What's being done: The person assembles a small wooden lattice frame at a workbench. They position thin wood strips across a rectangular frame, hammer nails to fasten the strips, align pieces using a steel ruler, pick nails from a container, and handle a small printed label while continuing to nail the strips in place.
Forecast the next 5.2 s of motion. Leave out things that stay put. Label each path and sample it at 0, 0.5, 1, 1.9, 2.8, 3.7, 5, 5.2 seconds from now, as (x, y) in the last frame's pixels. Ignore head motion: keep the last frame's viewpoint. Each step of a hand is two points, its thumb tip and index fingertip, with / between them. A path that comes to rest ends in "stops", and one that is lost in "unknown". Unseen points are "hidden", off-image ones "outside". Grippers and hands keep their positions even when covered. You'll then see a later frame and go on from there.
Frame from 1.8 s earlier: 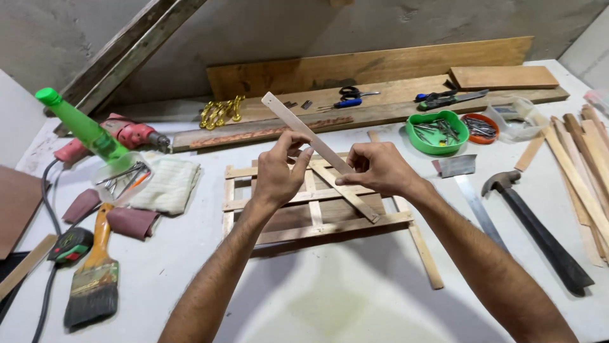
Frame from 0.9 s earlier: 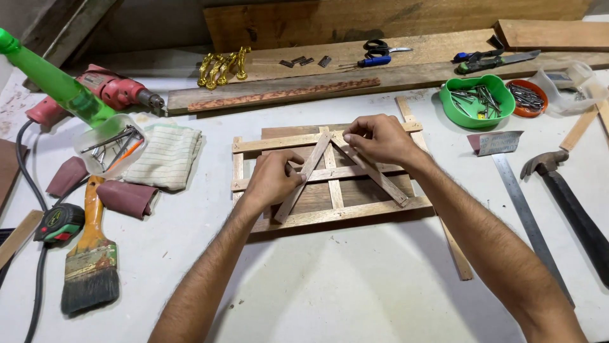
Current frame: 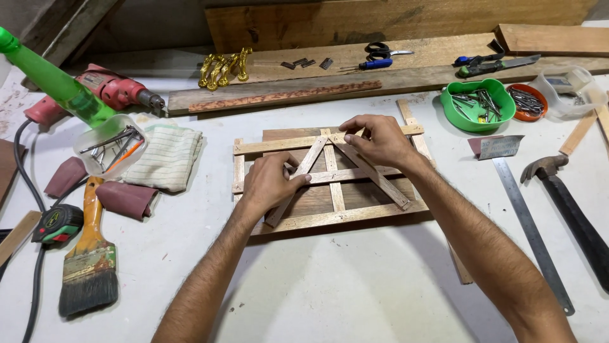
thin wood strip: (298, 179) (299, 178) (299, 178) (302, 172) (308, 170) (309, 166) (302, 167) (302, 167)
left hand: (305, 180)/(293, 170) (305, 175)/(296, 166) (306, 173)/(296, 167) (311, 168)/(301, 161) (315, 166)/(307, 159) (318, 164)/(304, 152) (534, 127)/(533, 114) (520, 117)/(519, 107)
right hand: (346, 140)/(343, 133) (350, 145)/(348, 137) (346, 154)/(345, 138) (350, 153)/(351, 139) (354, 149)/(354, 134) (368, 149)/(372, 136) (557, 138)/(555, 133) (532, 125)/(529, 122)

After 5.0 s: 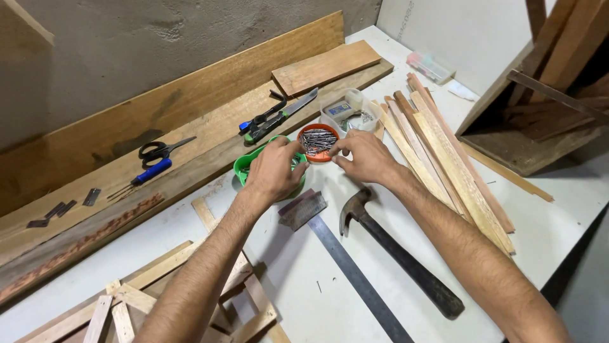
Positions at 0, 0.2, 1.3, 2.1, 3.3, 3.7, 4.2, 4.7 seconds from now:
thin wood strip: (92, 333) (92, 333) (92, 333) (92, 333) (92, 333) outside stops
claw hammer: (396, 248) (396, 248) (396, 248) (391, 245) (135, 310) (148, 304) (148, 309) (141, 307)
small nail: hidden hidden (319, 150) (318, 194) (75, 298) (110, 283) (119, 276) (118, 277)
left hand: (306, 166)/(301, 152) (298, 156)/(293, 146) (317, 156)/(315, 153) (318, 195)/(317, 192) (73, 304)/(75, 300) (106, 287)/(107, 285) (116, 281)/(115, 279) (116, 282)/(113, 280)
right hand: (335, 161)/(333, 156) (321, 149)/(319, 146) (323, 156)/(321, 162) (367, 236)/(376, 222) (115, 271)/(131, 270) (131, 276)/(148, 279) (128, 287)/(147, 284) (122, 289)/(138, 280)

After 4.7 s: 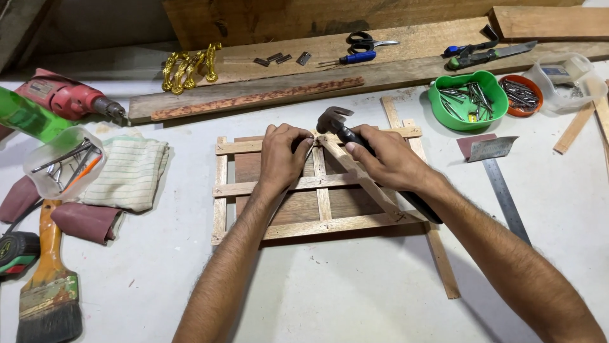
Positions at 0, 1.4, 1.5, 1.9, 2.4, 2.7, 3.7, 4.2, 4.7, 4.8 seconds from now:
thin wood strip: (287, 189) (284, 192) (285, 192) (285, 192) (286, 191) (286, 191) (267, 184) stops
claw hammer: (380, 164) (369, 174) (368, 172) (365, 172) (361, 169) (365, 172) (546, 244) (584, 266) (572, 265) (572, 265)
left hand: (311, 142)/(307, 140) (303, 147)/(296, 134) (302, 148)/(296, 135) (303, 146)/(297, 136) (303, 146)/(297, 136) (304, 146)/(298, 137) (487, 221)/(494, 171) (526, 220)/(533, 205) (488, 164)/(487, 141) (474, 160)/(470, 143)
right hand: (351, 145)/(354, 146) (340, 150)/(343, 156) (337, 153)/(342, 158) (333, 149)/(335, 141) (329, 149)/(332, 145) (334, 146)/(337, 149) (502, 213)/(510, 201) (548, 241)/(562, 236) (521, 186)/(534, 179) (508, 175)/(522, 163)

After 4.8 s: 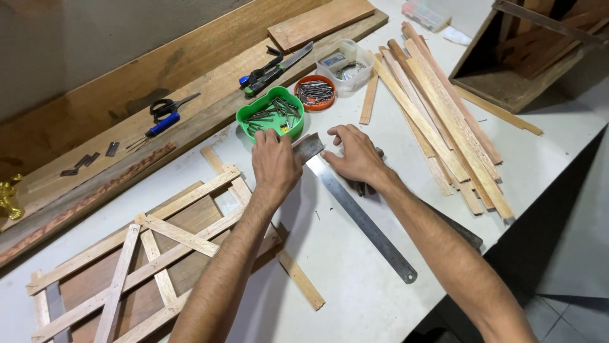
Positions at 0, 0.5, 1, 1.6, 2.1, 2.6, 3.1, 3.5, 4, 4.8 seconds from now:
sandpaper piece with printed back: (307, 148) (285, 156) (113, 211) (194, 237) (179, 229) (178, 229) (180, 231) (172, 224) (184, 231) (198, 237)
left hand: (296, 156)/(285, 143) (271, 155)/(263, 151) (107, 230)/(64, 210) (185, 257)/(182, 240) (168, 254)/(173, 236) (180, 254)/(174, 244) (177, 255)/(179, 244) (176, 249)/(174, 239) (183, 264)/(181, 245) (199, 267)/(196, 253)
right hand: (324, 155)/(331, 138) (303, 153)/(306, 154) (144, 214)/(145, 193) (196, 228)/(194, 236) (195, 241)/(179, 233) (202, 238)/(184, 232) (202, 243)/(181, 236) (192, 238)/(181, 229) (203, 246)/(189, 236) (217, 256)/(205, 245)

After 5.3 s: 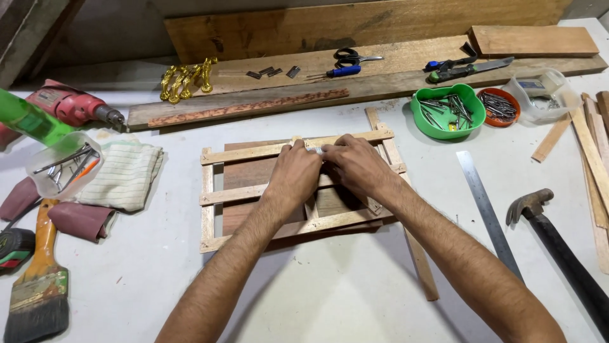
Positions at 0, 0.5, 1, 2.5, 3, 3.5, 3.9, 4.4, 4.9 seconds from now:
sandpaper piece with printed back: (315, 150) (343, 183) (325, 152) (288, 157) (311, 192) (315, 196) (327, 195) (456, 184) (467, 198)
left hand: (309, 171)/(308, 169) (334, 206)/(335, 195) (318, 171)/(317, 164) (235, 162)/(249, 148) (309, 184)/(306, 189) (304, 183)/(304, 191) (317, 180)/(316, 183) (434, 182)/(434, 164) (448, 190)/(443, 176)
right hand: (338, 165)/(325, 154) (358, 207)/(351, 189) (340, 165)/(331, 151) (317, 157)/(321, 129) (323, 166)/(318, 175) (324, 176)/(328, 182) (340, 184)/(348, 191) (486, 182)/(479, 185) (489, 195)/(493, 201)

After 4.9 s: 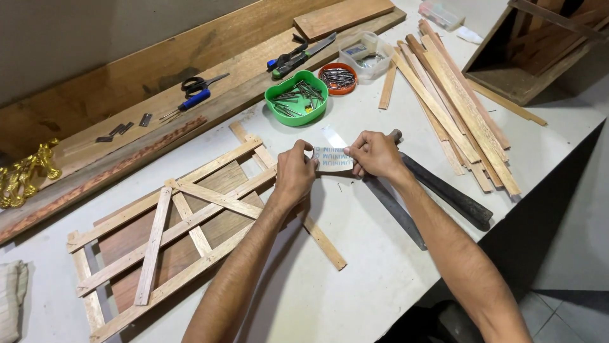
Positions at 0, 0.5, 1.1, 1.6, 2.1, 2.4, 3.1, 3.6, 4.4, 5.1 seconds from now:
thin wood strip: (154, 245) (154, 245) (154, 245) (154, 245) (154, 245) (161, 223) (167, 216) (162, 220) (142, 246) (142, 246)
wooden lattice frame: (190, 222) (190, 222) (183, 213) (186, 209) (182, 209) (180, 215) stops
sandpaper piece with printed back: (333, 159) (315, 156) stops
left hand: (315, 160)/(309, 150) (274, 158)/(273, 148) (123, 253)/(115, 240) (127, 255)/(122, 246) (131, 251)/(123, 239) (140, 274)/(131, 250) (134, 273)/(137, 237) (142, 243)/(130, 220) (286, 123)/(283, 114) (317, 91)/(315, 84)
right hand: (346, 149)/(353, 152) (298, 148)/(306, 136) (154, 237)/(153, 225) (168, 228)/(163, 217) (171, 223)/(169, 213) (172, 223)/(168, 215) (184, 215)/(153, 221) (203, 211)/(183, 198) (339, 101)/(338, 98) (330, 95)/(339, 89)

